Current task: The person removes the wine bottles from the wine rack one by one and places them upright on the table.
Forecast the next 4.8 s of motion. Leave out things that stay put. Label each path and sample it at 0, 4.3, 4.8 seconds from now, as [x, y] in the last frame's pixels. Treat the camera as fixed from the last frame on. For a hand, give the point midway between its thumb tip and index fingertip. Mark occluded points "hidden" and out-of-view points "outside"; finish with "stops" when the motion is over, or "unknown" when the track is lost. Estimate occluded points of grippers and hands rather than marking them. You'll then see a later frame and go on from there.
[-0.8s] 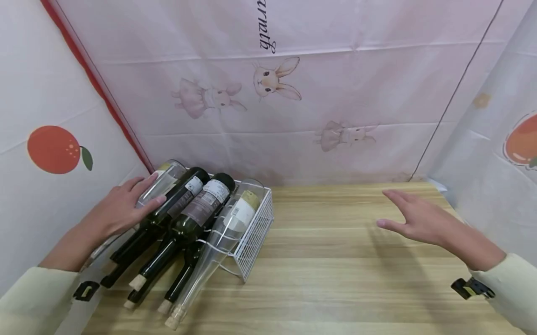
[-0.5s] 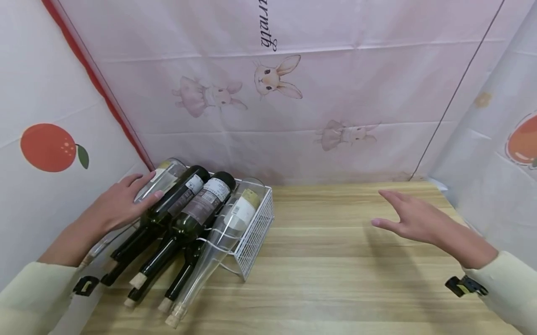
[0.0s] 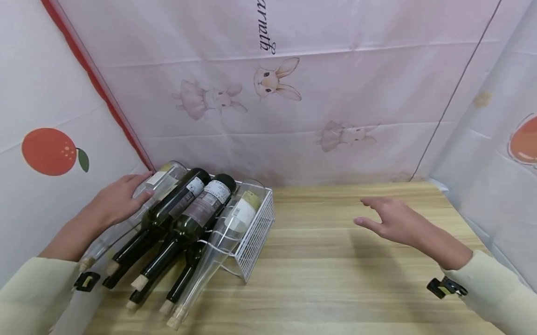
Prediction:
right hand: [354, 209] [241, 244] [242, 243]

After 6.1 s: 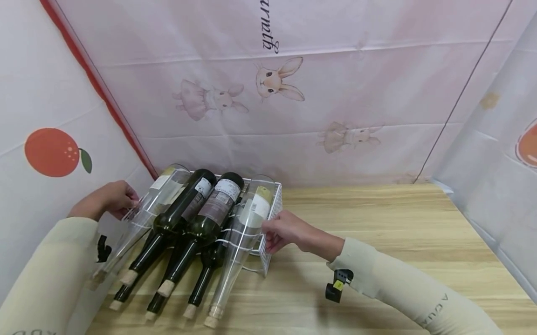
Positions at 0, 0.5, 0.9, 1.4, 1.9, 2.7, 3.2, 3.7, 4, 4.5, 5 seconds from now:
white wire wine rack: [207, 226] [206, 226] [206, 225] [203, 225] [209, 223] [213, 224] [211, 223] [216, 221] [221, 219] [228, 216] [228, 216]
clear glass wine bottle with white and gold label: [148, 208] [147, 207] [146, 207] [145, 209] [151, 208] [157, 210] [155, 210] [161, 209] [165, 208] [174, 205] [174, 205]
left hand: [136, 206] [134, 206] [135, 205] [136, 206] [141, 205] [147, 206] [148, 206] [153, 205] [157, 205] [164, 204] [164, 203]
right hand: [262, 236] [262, 235] [262, 235] [261, 235] [267, 231] [275, 226] [275, 225] [283, 223] [289, 220] [297, 217] [297, 217]

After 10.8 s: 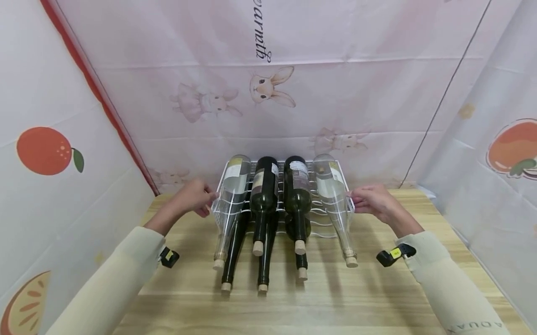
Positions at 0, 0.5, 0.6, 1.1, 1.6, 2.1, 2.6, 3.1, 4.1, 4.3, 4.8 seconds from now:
left hand: [213, 197] [210, 203] [209, 205] [219, 216] [227, 218] [228, 217] [229, 219] [229, 220] [227, 221] [226, 221] [224, 216]

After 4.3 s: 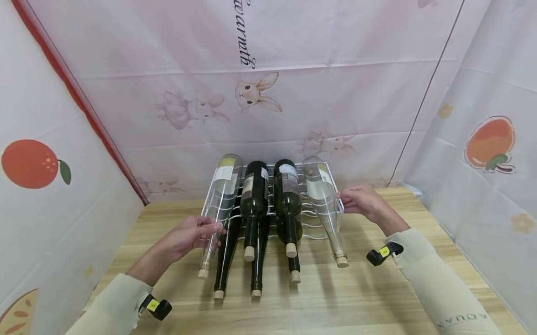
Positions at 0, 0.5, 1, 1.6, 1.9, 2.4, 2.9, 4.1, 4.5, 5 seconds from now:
clear glass wine bottle with white and gold label: [222, 196] [222, 192] [221, 189] [225, 183] [228, 182] [230, 181] [236, 179] [247, 175] [250, 174] [257, 174]
left hand: [218, 227] [215, 222] [213, 218] [210, 215] [209, 212] [208, 206] [208, 199] [219, 189] [222, 185] [229, 183]
right hand: [333, 198] [332, 197] [332, 196] [333, 197] [332, 197] [333, 197] [333, 197] [334, 196] [335, 196] [337, 187]

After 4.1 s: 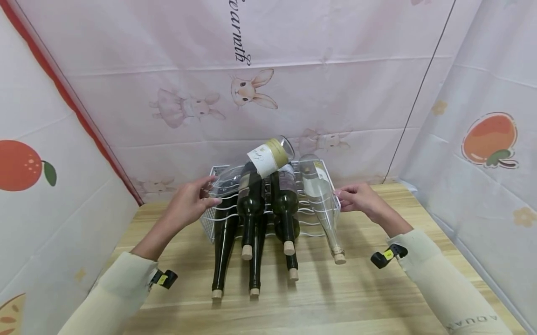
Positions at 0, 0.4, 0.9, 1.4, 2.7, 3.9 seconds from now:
clear glass wine bottle with white and gold label: [243, 173] [246, 172] [253, 172] [260, 170] [276, 167] [280, 170]
left hand: [215, 188] [218, 183] [225, 182] [232, 177] [250, 170] [261, 163]
right hand: [331, 193] [332, 194] [334, 185] [331, 175] [312, 170] [300, 172]

